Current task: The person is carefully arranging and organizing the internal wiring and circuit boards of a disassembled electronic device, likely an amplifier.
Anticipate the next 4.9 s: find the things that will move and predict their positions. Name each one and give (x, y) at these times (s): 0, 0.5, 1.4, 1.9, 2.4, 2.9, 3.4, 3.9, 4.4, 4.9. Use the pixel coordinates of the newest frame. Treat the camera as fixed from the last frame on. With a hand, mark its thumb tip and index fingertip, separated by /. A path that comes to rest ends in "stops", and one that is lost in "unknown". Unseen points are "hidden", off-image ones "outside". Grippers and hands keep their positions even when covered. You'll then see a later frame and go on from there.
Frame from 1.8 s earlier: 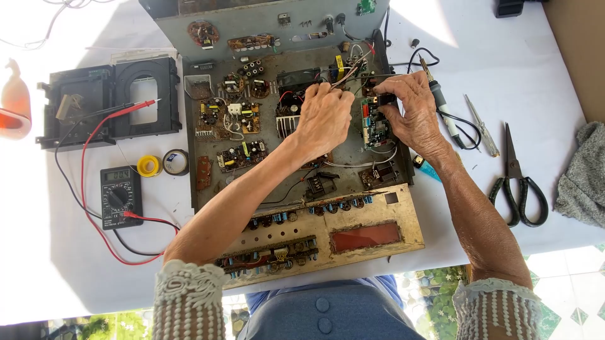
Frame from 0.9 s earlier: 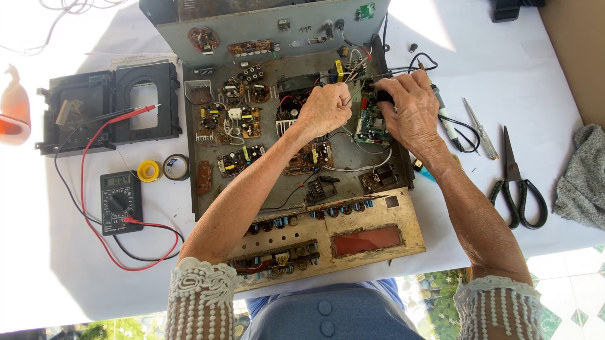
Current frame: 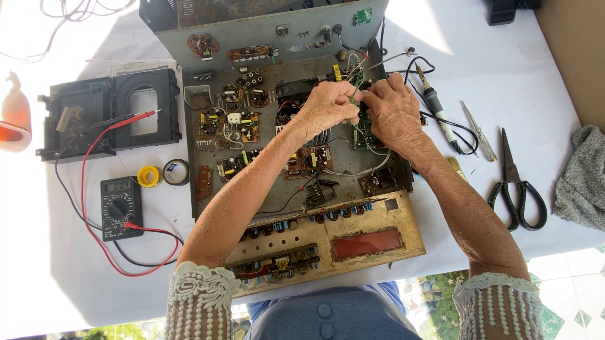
green circuit board: (366, 130) (356, 134) (349, 135) (342, 136) stops
board with silver finned heatsink: (285, 126) (285, 126) (285, 126) (285, 126) (298, 128) (302, 127) (304, 128) (303, 125) (299, 130) (303, 127)
left hand: (354, 112)/(363, 102) (351, 103)/(357, 89) (324, 114)/(334, 105) (291, 141)/(289, 121) (295, 138)/(288, 117) stops
right hand: (370, 110)/(364, 97) (355, 108)/(352, 108) (346, 114)/(335, 105) (370, 109)/(363, 99) (302, 105)/(288, 86) (298, 101)/(287, 80) (299, 102)/(288, 84) (298, 101)/(282, 75) (305, 106)/(293, 76) (320, 159)/(315, 149)

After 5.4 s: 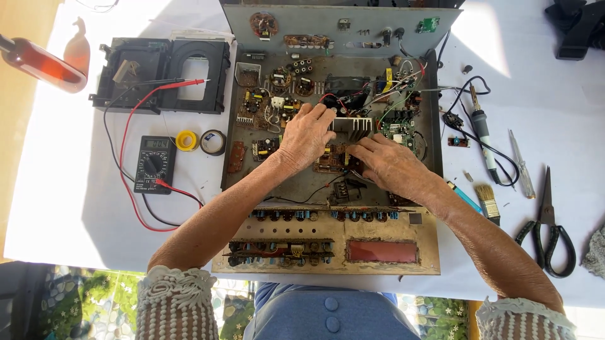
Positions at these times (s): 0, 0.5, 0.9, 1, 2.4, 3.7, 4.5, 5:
brown circuit board with yellow parts: (334, 159) (335, 160) (351, 158) stops
gray ribbon cable: hidden hidden (357, 177) (361, 178) (391, 167) (395, 180) (402, 189) (402, 189)
left hand: (334, 135)/(331, 118) (333, 134)/(332, 117) (333, 136)/(332, 117) (332, 137)/(332, 117) (359, 189)/(353, 185) (361, 185)/(358, 185) (388, 152)/(397, 149) (385, 153)/(397, 148)
right hand: (364, 174)/(351, 153) (363, 174)/(351, 155) (360, 185)/(360, 180) (366, 178)/(367, 171) (397, 174)/(389, 169) (408, 124)/(405, 114) (492, 174)/(491, 165) (468, 174)/(473, 172)

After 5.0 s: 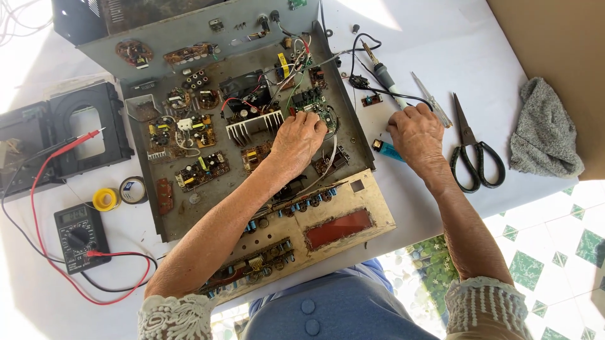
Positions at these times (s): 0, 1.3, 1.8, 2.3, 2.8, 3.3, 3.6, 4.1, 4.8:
blue lighter: (389, 151) (387, 154) (379, 126) (313, 115) (302, 103) (318, 107) (319, 108) (320, 113) (332, 95)
small translucent glue stick: hidden (310, 135) (281, 114) (281, 105) (274, 87) (291, 98) (296, 102) (305, 101) (294, 89)
left hand: (308, 136)/(316, 128) (302, 129)/(308, 130) (274, 112)/(278, 108) (272, 100)/(281, 99) (263, 84)/(275, 89) (274, 89)/(288, 97) (279, 90)/(293, 103) (296, 89)/(304, 101) (282, 86)/(295, 89)
right hand: (391, 126)/(394, 123) (387, 154)/(396, 146) (390, 113)/(362, 103) (312, 108)/(296, 108) (301, 103)/(290, 103) (311, 97)/(303, 106) (310, 107)/(305, 95) (310, 128)/(307, 89) (316, 116)/(318, 77)

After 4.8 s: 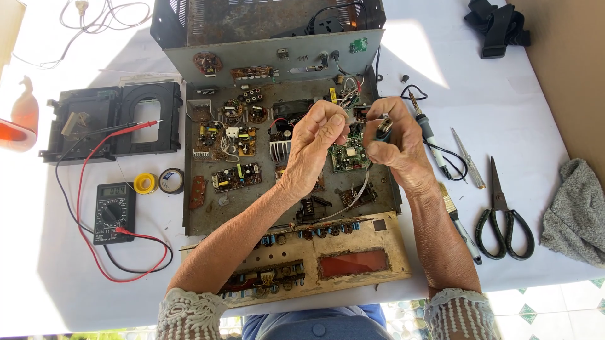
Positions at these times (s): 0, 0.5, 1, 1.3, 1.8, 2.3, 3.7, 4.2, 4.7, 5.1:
blue lighter: (383, 133) (392, 124) (392, 127) (389, 130) (381, 140) (383, 142) (379, 145) (378, 146) (410, 173) (411, 178)
small translucent glue stick: (349, 121) (349, 125) (350, 131) (354, 131) (361, 131) (368, 129) (370, 130) (369, 130) (350, 141) hidden
left hand: (340, 116)/(349, 121) (344, 128)/(344, 117) (342, 131)/(349, 123) (347, 129)/(353, 125) (350, 123)/(357, 121) (358, 121)/(366, 121) (358, 122)/(365, 123) (357, 122)/(367, 122) (346, 138)/(349, 138) (335, 132)/(338, 132)
right hand: (364, 148)/(371, 114) (372, 136)/(378, 107) (371, 141)/(377, 113) (371, 140)/(373, 116) (370, 145)/(362, 128) (362, 146)/(360, 113) (364, 150)/(356, 116) (359, 148)/(355, 118) (406, 178)/(413, 171) (376, 138)/(372, 127)

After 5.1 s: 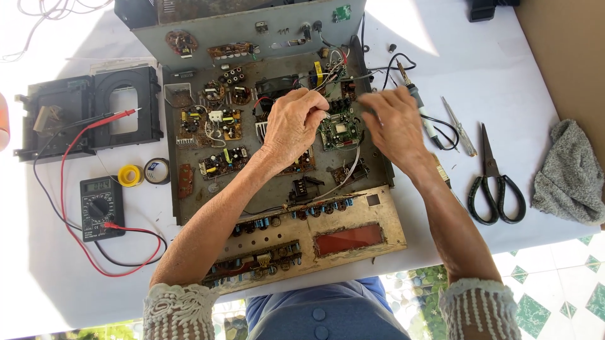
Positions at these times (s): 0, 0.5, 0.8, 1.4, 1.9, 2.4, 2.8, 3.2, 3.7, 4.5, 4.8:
green circuit board: (338, 127) (346, 129) (369, 124) (392, 115) (381, 120) (372, 118) (344, 125) (335, 127) (335, 130) (330, 127) (327, 134)
left hand: (322, 110)/(326, 108) (319, 107)/(323, 106) (338, 105)/(339, 106) (337, 113)/(341, 114) (332, 119)/(331, 120) (328, 139)/(328, 139) (317, 163)/(320, 154) (306, 168)/(312, 161) (308, 169)/(312, 163) (274, 118)/(275, 119) (256, 111)/(260, 113)
right hand: (365, 113)/(360, 102) (354, 112)/(351, 97) (379, 107)/(386, 91) (392, 99)/(402, 87) (388, 104)/(398, 91) (380, 104)/(389, 90) (350, 110)/(348, 93) (339, 114)/(336, 101) (336, 104)/(337, 104) (344, 149)/(333, 104) (343, 151)/(332, 103)

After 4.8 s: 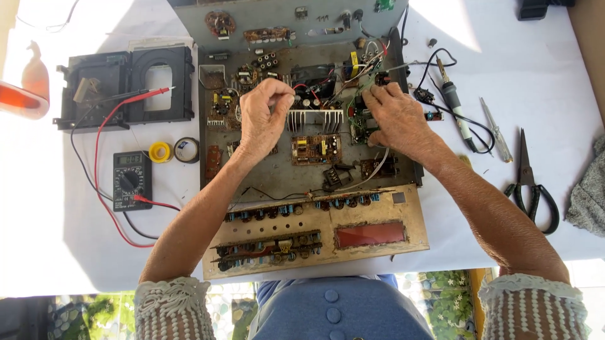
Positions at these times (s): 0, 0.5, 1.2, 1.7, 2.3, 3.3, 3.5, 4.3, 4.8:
black cooling fan: (313, 78) (313, 78) (302, 81) (306, 51) (298, 52) (305, 52) stops
board with silver finned heatsink: (314, 115) (314, 115) (317, 115) (311, 107) (312, 101) (305, 100) (301, 100) (300, 100) (305, 101)
left hand: (291, 94)/(294, 97) (284, 115)/(287, 118) (305, 135)/(300, 135) (298, 115)/(296, 117) (296, 109)/(297, 110) (292, 105)/(288, 109) (291, 103)/(290, 106) (286, 97)/(287, 98) (287, 106)/(287, 108)
right hand: (370, 144)/(365, 93) (362, 100)/(365, 73) (304, 94)/(309, 74) (303, 55)/(309, 31) (303, 63)/(295, 38) (309, 99)/(316, 77) (314, 119)/(318, 98) (320, 116)/(316, 91) (318, 169)/(315, 139)

